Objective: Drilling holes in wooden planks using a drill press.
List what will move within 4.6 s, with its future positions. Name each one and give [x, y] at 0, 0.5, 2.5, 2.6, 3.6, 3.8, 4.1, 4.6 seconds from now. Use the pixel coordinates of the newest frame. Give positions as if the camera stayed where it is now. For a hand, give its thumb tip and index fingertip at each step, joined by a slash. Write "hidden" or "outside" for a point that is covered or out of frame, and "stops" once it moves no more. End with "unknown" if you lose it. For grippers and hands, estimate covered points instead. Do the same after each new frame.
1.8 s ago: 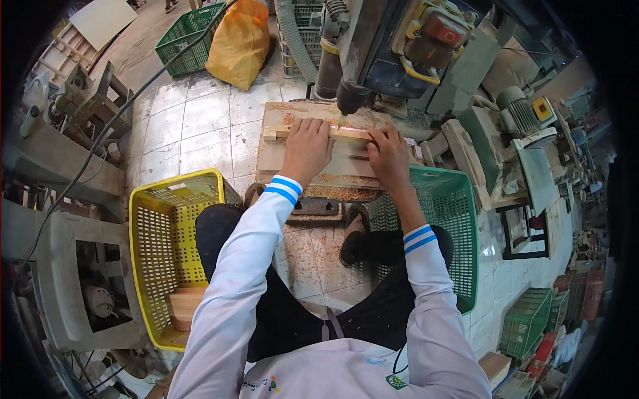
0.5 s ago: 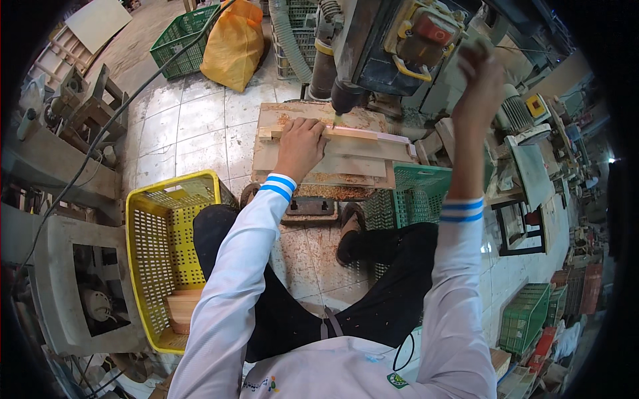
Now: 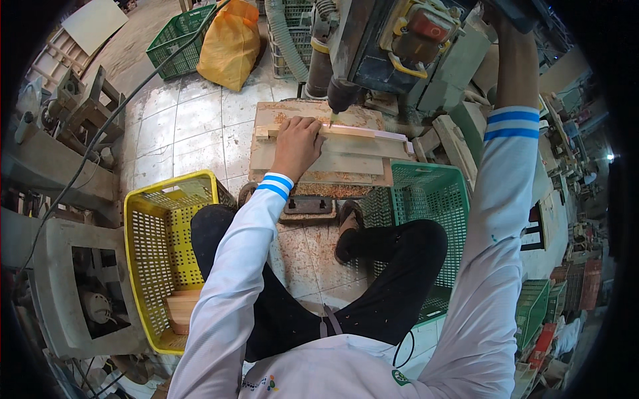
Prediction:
light wooden plank: [313, 130] [314, 130] [315, 131] [315, 131] [366, 183] [385, 185] [475, 214] [402, 286]
left hand: [321, 137]/[319, 126] [320, 137]/[319, 124] [322, 136]/[319, 124] [322, 137]/[319, 125] [358, 204]/[365, 197] [360, 219]/[366, 198] [367, 245]/[377, 223] [336, 239]/[345, 227]

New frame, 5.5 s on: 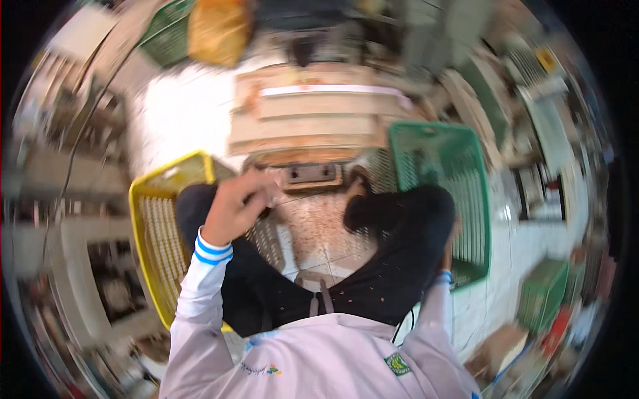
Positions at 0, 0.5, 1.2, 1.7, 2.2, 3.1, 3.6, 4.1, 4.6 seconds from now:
light wooden plank: hidden hidden hidden [199, 275] [135, 239] [250, 162] [260, 157] [250, 179] [245, 194]
left hand: [261, 196]/[270, 186] [177, 261]/[184, 266] [228, 271]/[221, 269] [214, 268]/[211, 269] [95, 267]/[102, 256] [163, 168]/[183, 150] [184, 159]/[203, 149] [175, 174]/[188, 156] [173, 179]/[184, 158]

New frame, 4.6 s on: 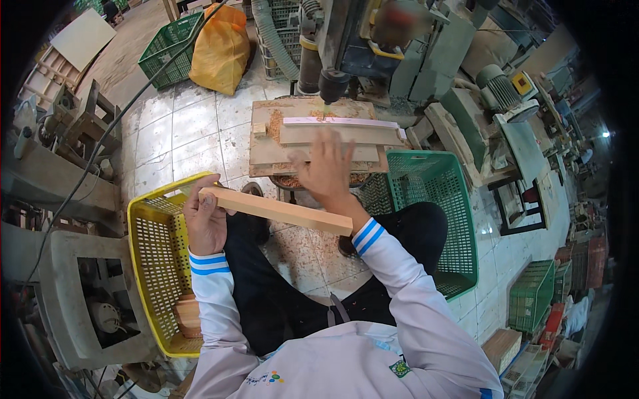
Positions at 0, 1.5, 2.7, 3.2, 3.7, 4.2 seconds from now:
light wooden plank: [277, 210] [311, 208] [343, 152] [338, 128] [344, 126] [352, 126]
left hand: [207, 192]/[215, 174] [235, 187]/[242, 191] [289, 155]/[290, 143] [297, 136]/[292, 125] [313, 132]/[308, 117] [314, 133]/[311, 121]
right hand: [291, 157]/[317, 132] [370, 229]/[360, 202] [390, 167]/[392, 154] [381, 136]/[381, 125] [395, 134]/[395, 123] [415, 126]/[414, 116]

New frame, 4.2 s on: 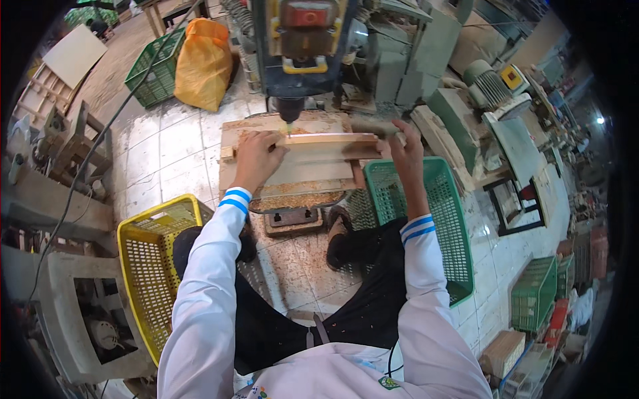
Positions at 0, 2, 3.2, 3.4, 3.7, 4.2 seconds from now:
drill press feed lever with black grip: hidden hidden [434, 145] [419, 148] [405, 148] [421, 146]

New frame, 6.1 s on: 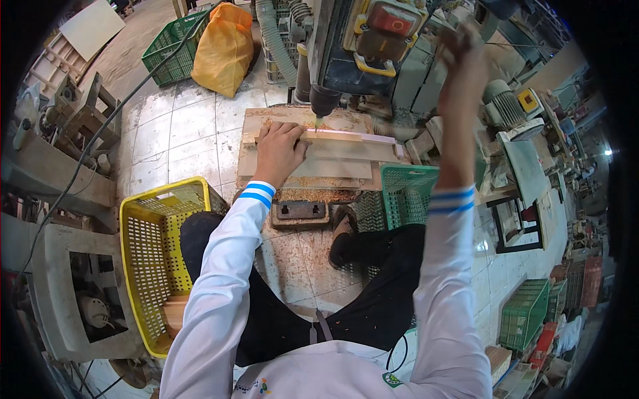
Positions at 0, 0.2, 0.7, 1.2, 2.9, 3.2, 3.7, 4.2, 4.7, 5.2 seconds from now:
light wooden plank: [303, 137] [302, 136] [302, 136] [303, 137] [303, 134] [303, 140] [347, 198] [362, 186] [475, 254] [399, 288]
drill press feed lever with black grip: [501, 7] [500, 7] [505, 5] [517, 19] [514, 111] [506, 18] stops
right hand: [464, 41]/[448, 33] outside unknown

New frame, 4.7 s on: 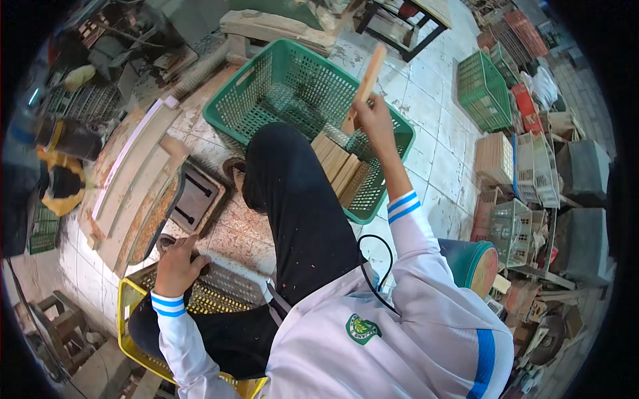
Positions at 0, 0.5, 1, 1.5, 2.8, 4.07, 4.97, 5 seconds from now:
light wooden plank: [363, 90] [338, 173] [337, 172] hidden hidden hidden hidden hidden
light wooden plank: hidden hidden hidden hidden [217, 350] [103, 234] [120, 272] [119, 274]
left hand: [207, 259]/[196, 237] [209, 252]/[199, 231] [212, 253]/[204, 231] [193, 259]/[195, 261] [214, 332]/[214, 333] [75, 283]/[79, 268] [71, 298]/[71, 278] [71, 299]/[70, 279]
right hand: [354, 106]/[360, 105] [327, 185]/[344, 173] [318, 186]/[344, 169] [318, 176]/[327, 170] [250, 110]/[255, 99] [135, 152]/[134, 183] [128, 243]/[111, 216] [131, 256]/[111, 232]

